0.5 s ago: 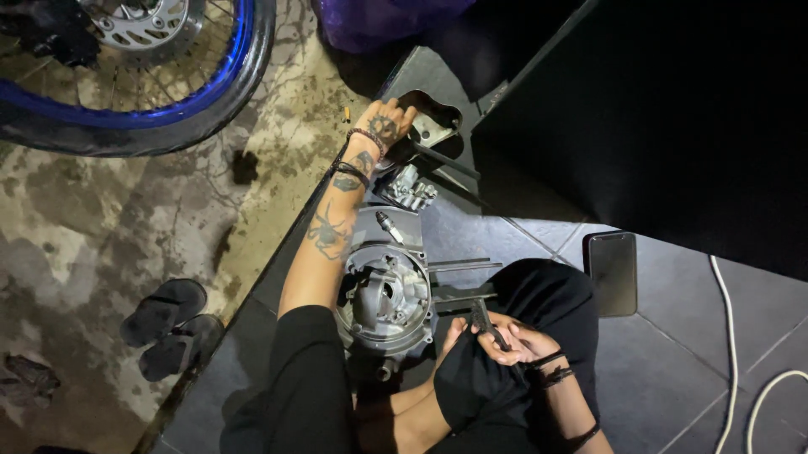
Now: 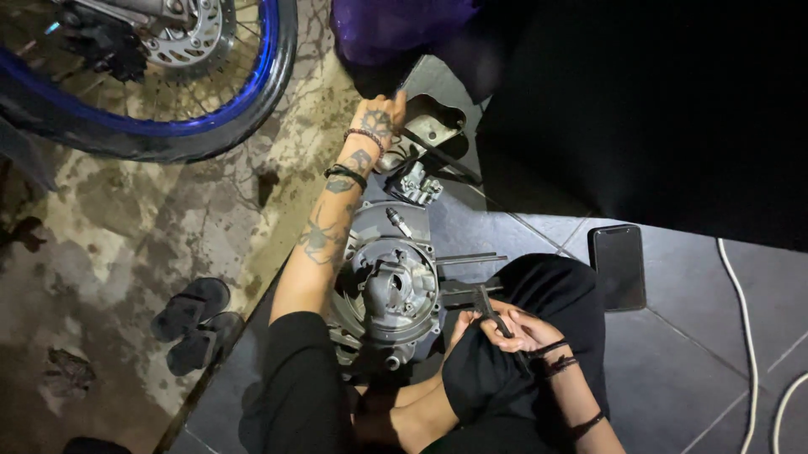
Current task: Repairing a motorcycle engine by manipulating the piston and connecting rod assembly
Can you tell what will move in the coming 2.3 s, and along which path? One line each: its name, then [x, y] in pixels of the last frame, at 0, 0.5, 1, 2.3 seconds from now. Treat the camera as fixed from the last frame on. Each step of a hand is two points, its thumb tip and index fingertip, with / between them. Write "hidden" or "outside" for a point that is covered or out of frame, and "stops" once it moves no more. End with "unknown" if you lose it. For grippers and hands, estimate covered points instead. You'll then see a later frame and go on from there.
thin metal piston ring: [393, 155] [392, 157] [411, 178] [406, 178]
left hand: [395, 115]/[398, 108] [379, 147]/[381, 143] [396, 183]/[396, 175] [395, 198]/[384, 187]
right hand: [509, 313]/[474, 319] [498, 301]/[466, 294] [487, 295]/[462, 296] [484, 295]/[458, 298]

